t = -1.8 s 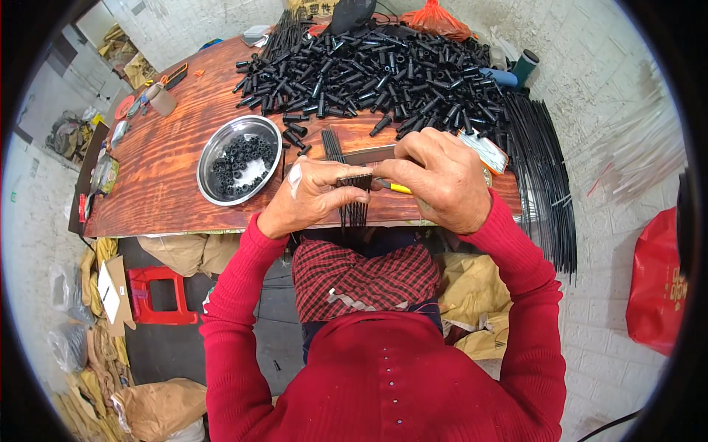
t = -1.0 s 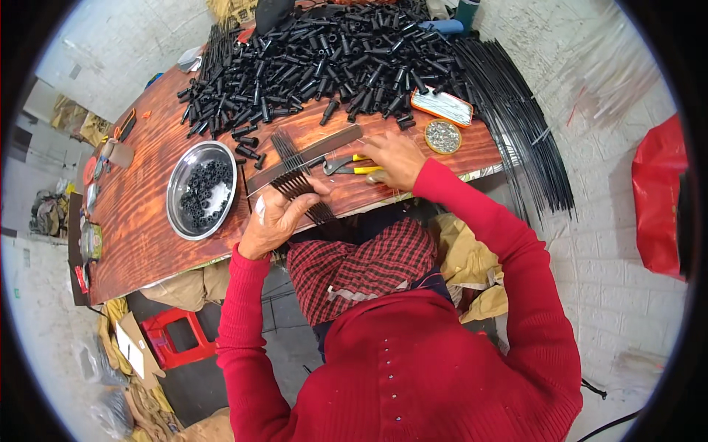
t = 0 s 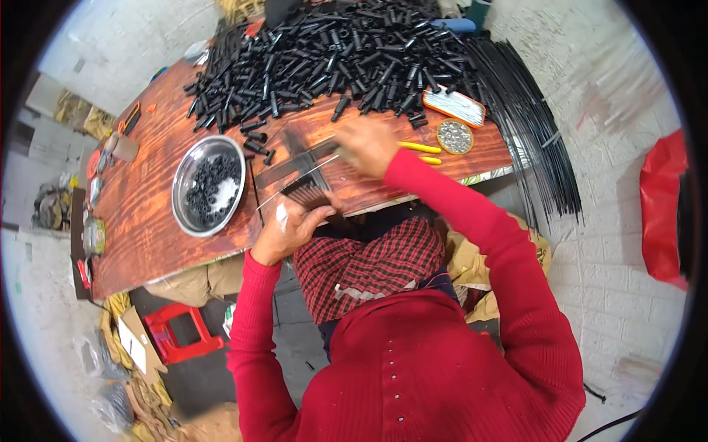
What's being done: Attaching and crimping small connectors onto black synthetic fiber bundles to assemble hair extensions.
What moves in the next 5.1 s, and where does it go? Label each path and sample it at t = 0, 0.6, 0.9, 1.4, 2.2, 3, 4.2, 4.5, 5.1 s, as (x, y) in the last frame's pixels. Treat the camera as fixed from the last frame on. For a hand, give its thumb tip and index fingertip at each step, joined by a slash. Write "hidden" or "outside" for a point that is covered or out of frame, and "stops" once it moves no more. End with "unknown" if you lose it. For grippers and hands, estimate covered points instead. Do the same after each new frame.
bundle of thin black ribs: (308, 179) (313, 186) (314, 185) (313, 184) (319, 191) (324, 202) (332, 213) stops
thin metal wire: (297, 181) (316, 189) (318, 217) (312, 226) (289, 254) (299, 267) (352, 303) (350, 304) (347, 307)
left hand: (325, 207)/(331, 207) (343, 221)/(344, 204) (348, 224)/(351, 195) (342, 209)/(338, 178) (343, 222)/(327, 170) (346, 224)/(329, 170) (323, 201)/(329, 173) stops
right hand: (347, 151)/(347, 140) (324, 219)/(311, 199) (323, 229)/(310, 215) (319, 232)/(305, 217) (447, 107)/(446, 103) (454, 101)/(454, 99) (329, 119)/(315, 116) (328, 121)/(316, 117) (316, 120)/(314, 115)

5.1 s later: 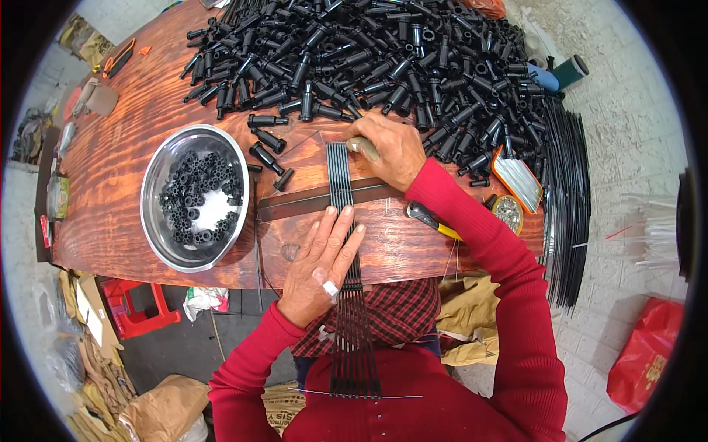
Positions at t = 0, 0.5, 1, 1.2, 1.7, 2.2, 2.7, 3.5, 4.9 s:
bundle of thin black ribs: (350, 278) (350, 280) (352, 282) (351, 283) (350, 278) (354, 289) (351, 276) (351, 298) (352, 315)
thin metal wire: (356, 396) (357, 399) (366, 409) (367, 409) (361, 381) (347, 384) (347, 338) (329, 414) (355, 440)
thin metal wire: (341, 143) (340, 142) (337, 144) (335, 144) (337, 144) (357, 168) (353, 178) (353, 176) (345, 176)
left hand: (341, 259)/(359, 226) (341, 258)/(360, 227) (337, 259)/(362, 230) (334, 261)/(362, 231) (338, 259)/(360, 227) (354, 276)/(367, 241) (357, 289)/(365, 251) (367, 306)/(365, 258) (370, 310)/(364, 261)
right hand: (356, 142)/(355, 134) (363, 147)/(339, 135) (363, 148)/(336, 134) (360, 149)/(334, 136) (387, 186)/(352, 178) (360, 341)/(339, 339) (357, 339)/(345, 332) (507, 164)/(505, 158) (378, 165)/(361, 158)

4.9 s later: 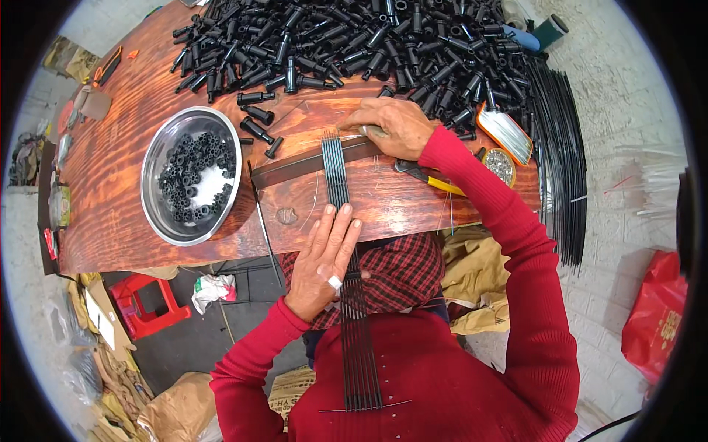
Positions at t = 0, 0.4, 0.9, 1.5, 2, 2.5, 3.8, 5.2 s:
bundle of thin black ribs: (351, 276) (351, 277) hidden hidden hidden hidden (350, 268) (347, 241)
thin metal wire: (364, 409) (364, 408) hidden hidden hidden hidden (354, 381) (327, 291)
right hand: (363, 127)/(346, 123) (366, 129)/(346, 125) (364, 130)/(346, 126) (356, 128)/(347, 123) (357, 126)/(345, 120) (350, 126)/(343, 120) (371, 194)/(362, 188) (366, 299)/(358, 291)

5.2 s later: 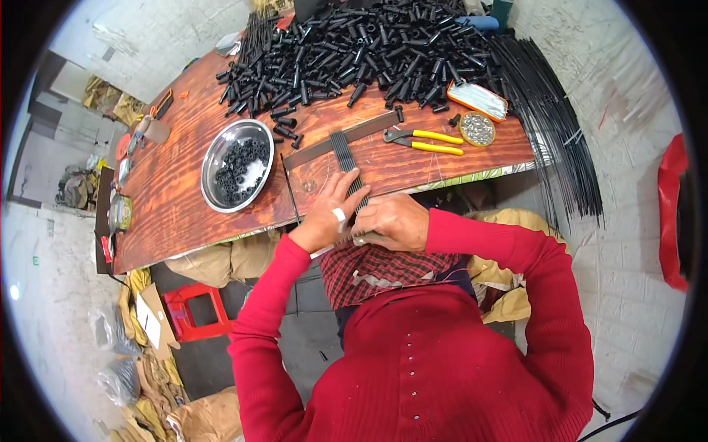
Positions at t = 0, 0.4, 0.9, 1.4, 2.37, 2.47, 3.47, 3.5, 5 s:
bundle of thin black ribs: (354, 199) (353, 181) (413, 184) (421, 174) (416, 293) (417, 291) (358, 188) (360, 190) (410, 319)
thin metal wire: (341, 243) (337, 203) hidden hidden (520, 256) (523, 257) hidden hidden hidden
thin metal wire: hidden hidden (388, 275) (384, 295) (356, 307) (358, 305) hidden hidden (380, 192)
thin metal wire: hidden hidden (385, 282) (381, 299) (350, 307) (352, 305) hidden hidden (377, 186)
left hand: (347, 216)/(366, 184) (331, 146)/(348, 128) (373, 265)/(381, 259) (387, 296)/(384, 286) (360, 318)/(359, 309) (361, 309)/(360, 299) (341, 142)/(352, 136) (351, 149)/(362, 144) (391, 199)/(402, 200)
right hand: (371, 242)/(361, 233) (365, 235)/(364, 218) (428, 62)/(423, 71) (436, 96)/(429, 105) (400, 301)/(416, 304) (401, 298)/(417, 302) (348, 191)/(344, 193) (356, 196)/(352, 199) (455, 269)/(440, 241)

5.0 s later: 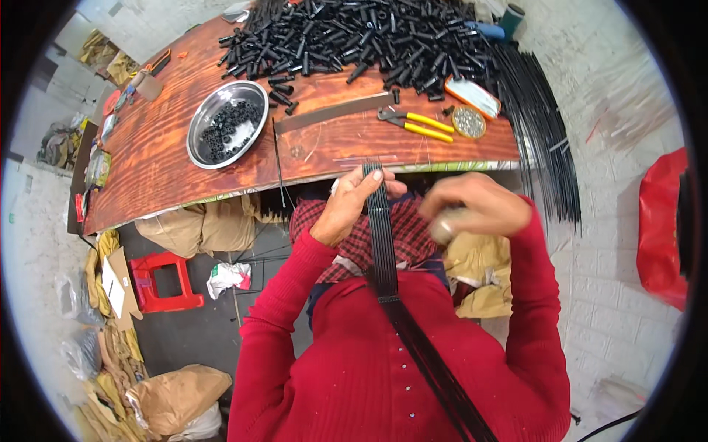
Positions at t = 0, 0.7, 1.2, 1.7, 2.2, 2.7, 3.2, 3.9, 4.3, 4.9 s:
bundle of thin black ribs: (387, 296) (391, 300) (392, 300) (392, 296) (395, 291) (405, 271) (410, 271) (414, 276) (395, 291) (391, 294)
thin metal wire: (371, 166) (381, 168) (378, 169) (387, 168) (394, 168) (407, 163) (406, 163) (422, 162) (392, 164) (385, 166)
thin metal wire: (368, 159) (382, 157) (381, 159) (388, 158) (394, 158) (409, 154) (406, 154) (423, 153) (394, 155) (385, 156)
small black plastic connector: (396, 96) (396, 96) (396, 96) (396, 96) (396, 96) (396, 96) (397, 99) (391, 121) (360, 150) (348, 154)
black plastic sleeve tube: hidden hidden hidden hidden hidden hidden hidden (361, 135) (331, 167) (325, 167)
left hand: (381, 173)/(390, 177) (335, 150)/(362, 142) (354, 164)/(363, 159) (351, 160)/(362, 157) (365, 138)/(367, 147) (409, 84)/(395, 77) (393, 99)/(399, 93) (382, 118)/(391, 122) (353, 150)/(365, 150) (344, 150)/(350, 153)
right hand: (441, 242)/(427, 216) (372, 199)/(363, 204) (376, 198)/(359, 185) (374, 190)/(358, 176) (380, 187)/(373, 186) (393, 177)/(391, 184) (393, 177)/(391, 182) (404, 178)/(400, 186) (382, 189)/(375, 192) (375, 192)/(368, 193)

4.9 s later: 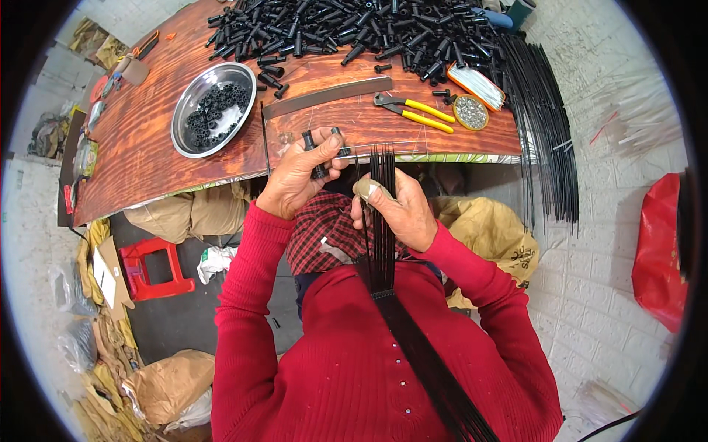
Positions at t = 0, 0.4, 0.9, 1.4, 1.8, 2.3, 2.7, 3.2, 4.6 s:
thin metal wire: (379, 156) (382, 154) (379, 153) (379, 154) (375, 156) (362, 156) (351, 160) (341, 160) (322, 168)
thin metal wire: (381, 145) (383, 143) (380, 142) (380, 143) (376, 143) (364, 144) (353, 149) (338, 150) (321, 158)
small black plastic connector: (340, 143) (345, 139) (345, 140) (348, 142) (346, 144) (333, 147) (325, 150) (323, 150) (307, 160)
black plastic sleeve tube: (314, 155) (314, 157) (315, 157) (318, 158) (314, 162) (293, 172) (284, 174) (286, 171) (271, 179)
left hand: (334, 136)/(341, 139) (336, 136)/(350, 133) (335, 138)/(347, 140) (338, 140)/(341, 148) (336, 142)/(342, 151) (333, 170)/(332, 145) (326, 172)/(325, 147) (323, 168)/(326, 148) (301, 177)/(305, 155)
right hand: (368, 185)/(360, 184) (369, 181)/(362, 183) (368, 181)/(360, 184) (367, 181)/(358, 185) (363, 181)/(354, 186) (350, 187)/(348, 192) (348, 182)/(348, 179) (344, 178)/(333, 176) (334, 174)/(312, 182)

